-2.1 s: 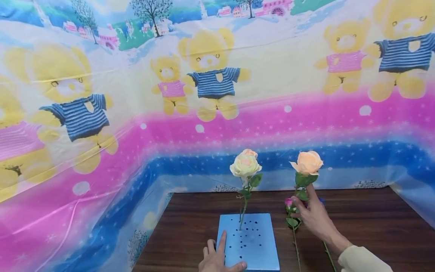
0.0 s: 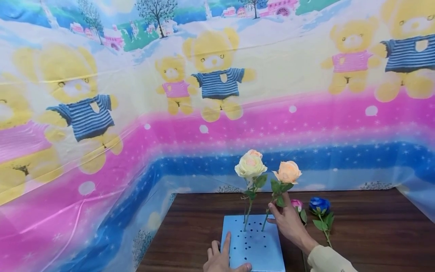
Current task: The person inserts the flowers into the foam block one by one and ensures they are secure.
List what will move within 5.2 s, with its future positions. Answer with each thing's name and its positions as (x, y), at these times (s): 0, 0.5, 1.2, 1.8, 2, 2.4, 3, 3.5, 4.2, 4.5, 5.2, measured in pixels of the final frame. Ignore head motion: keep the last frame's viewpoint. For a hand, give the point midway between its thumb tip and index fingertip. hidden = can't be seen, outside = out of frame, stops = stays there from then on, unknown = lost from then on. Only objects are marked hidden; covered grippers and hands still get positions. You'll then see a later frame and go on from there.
blue rose: (319, 207) (319, 207) (319, 207) (319, 207) (319, 207) (319, 207) (319, 207) (319, 207) (323, 206) (319, 206) (339, 205)
right hand: (265, 190) (268, 192) (292, 191) (319, 196) (321, 198) (325, 207) (324, 228) (318, 236) (325, 241) (326, 241) (322, 232)

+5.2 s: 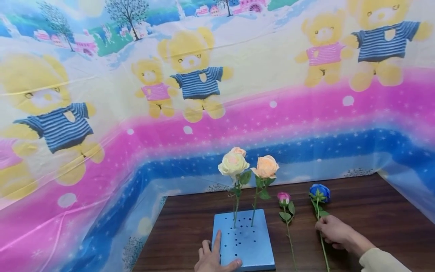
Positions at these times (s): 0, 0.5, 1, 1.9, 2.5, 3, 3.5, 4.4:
blue rose: (319, 195) (316, 190) (315, 181) (322, 157) (342, 148) (340, 147) (327, 150) (295, 150)
right hand: (308, 222) (309, 216) (309, 209) (310, 193) (315, 184) (312, 184) (300, 187) (270, 188)

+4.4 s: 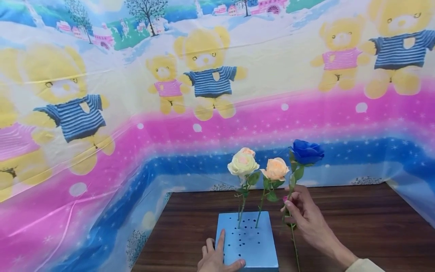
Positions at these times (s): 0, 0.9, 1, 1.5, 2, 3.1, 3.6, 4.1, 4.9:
blue rose: (307, 154) (282, 161) (280, 161) (267, 165) (255, 170) (249, 175) (247, 174) (252, 175) (258, 178)
right hand: (279, 192) (256, 198) (255, 198) (246, 202) (238, 205) (233, 208) stops

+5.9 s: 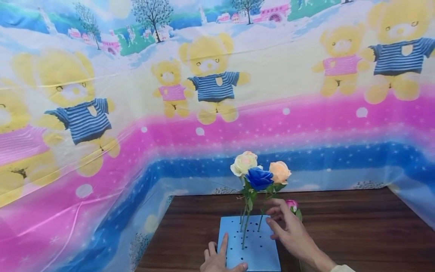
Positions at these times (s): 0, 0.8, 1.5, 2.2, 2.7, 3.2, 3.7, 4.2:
right hand: (259, 206) (285, 198) (291, 205) (290, 226) (286, 233) stops

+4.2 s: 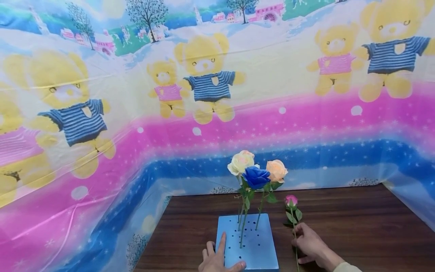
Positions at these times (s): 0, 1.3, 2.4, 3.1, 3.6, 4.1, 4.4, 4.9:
pink rose: (291, 202) (292, 183) (311, 160) (306, 162) (289, 170) (282, 180) (280, 182) (277, 185)
right hand: (285, 232) (286, 215) (292, 193) (280, 194) (267, 207) (262, 214) (260, 216) (258, 218)

